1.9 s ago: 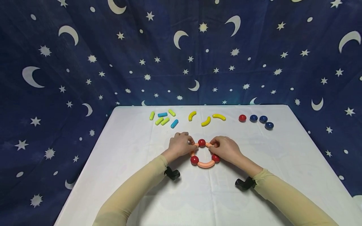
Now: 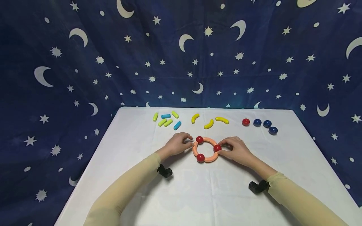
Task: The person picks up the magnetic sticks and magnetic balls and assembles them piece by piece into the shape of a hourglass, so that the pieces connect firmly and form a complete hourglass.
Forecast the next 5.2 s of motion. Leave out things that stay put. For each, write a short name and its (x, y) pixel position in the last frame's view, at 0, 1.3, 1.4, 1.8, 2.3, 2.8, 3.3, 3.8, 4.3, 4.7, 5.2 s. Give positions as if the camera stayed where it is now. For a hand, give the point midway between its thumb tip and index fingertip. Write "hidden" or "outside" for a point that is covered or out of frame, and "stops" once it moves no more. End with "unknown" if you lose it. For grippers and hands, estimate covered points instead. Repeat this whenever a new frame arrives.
short lime-green magnetic stick: (162, 122) (162, 122) (163, 121) (163, 122) (158, 127) (187, 130) (199, 133) (200, 134) (199, 133) (208, 132) (216, 137)
left hand: (194, 142) (161, 121) (162, 121) (162, 123) (159, 129) (189, 133) (200, 135) (198, 140) (197, 156) (195, 150) (197, 140)
right hand: (219, 149) (219, 150) (219, 150) (219, 151) (220, 150) (219, 150) (220, 149) (220, 150) (219, 153) (217, 160) (215, 165)

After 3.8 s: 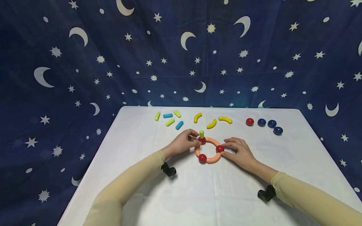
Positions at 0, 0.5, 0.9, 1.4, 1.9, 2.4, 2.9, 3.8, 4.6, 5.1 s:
short lime-green magnetic stick: (202, 134) (202, 133) (210, 133) (219, 138) (224, 141) stops
short lime-green magnetic stick: (170, 122) (170, 122) (170, 122) (170, 122) (170, 122) (170, 122) (170, 122) (169, 122) (196, 131) (201, 135)
left hand: (201, 140) (199, 157) (197, 151) (199, 140) (204, 138) (186, 127) (169, 121) (170, 122) (197, 133) (203, 136)
right hand: (223, 150) (222, 154) (220, 161) (218, 166) (226, 146) stops

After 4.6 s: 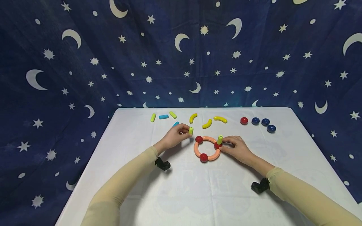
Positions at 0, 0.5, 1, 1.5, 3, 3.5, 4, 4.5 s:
short lime-green magnetic stick: (220, 140) (220, 140) (220, 140) (220, 140) (213, 149) (207, 154) stops
short lime-green magnetic stick: (191, 131) (197, 135) (198, 134) (199, 134) (211, 131) (218, 139) stops
left hand: (192, 133) (199, 136) (200, 135) (199, 137) (193, 143) (197, 140) (198, 139) (170, 121)
right hand: (222, 145) (222, 145) (222, 145) (222, 145) (217, 157) (219, 157) (222, 145) (221, 145)

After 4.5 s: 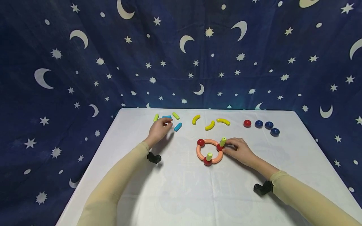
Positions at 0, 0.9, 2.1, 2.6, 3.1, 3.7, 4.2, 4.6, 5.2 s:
short lime-green magnetic stick: (156, 117) (156, 117) (163, 118) (189, 128) (196, 134) (199, 135) (201, 136) stops
left hand: (173, 122) (157, 117) (163, 120) (190, 130) (198, 135) (201, 136) (203, 137) stops

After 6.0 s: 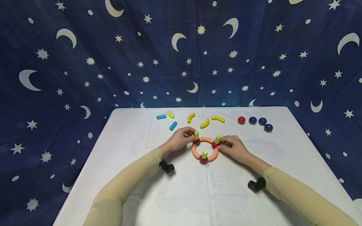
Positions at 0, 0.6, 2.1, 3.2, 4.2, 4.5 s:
right hand: (219, 144) (219, 144) (263, 124) (278, 122) (275, 126) (274, 126)

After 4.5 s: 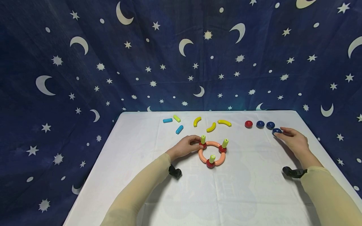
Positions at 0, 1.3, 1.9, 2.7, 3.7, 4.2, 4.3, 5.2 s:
dark blue magnetic ball: (277, 132) (277, 132) (280, 130) (258, 119) (207, 131) (205, 132) stops
right hand: (282, 130) (282, 133) (285, 131) (261, 119) (209, 131) stops

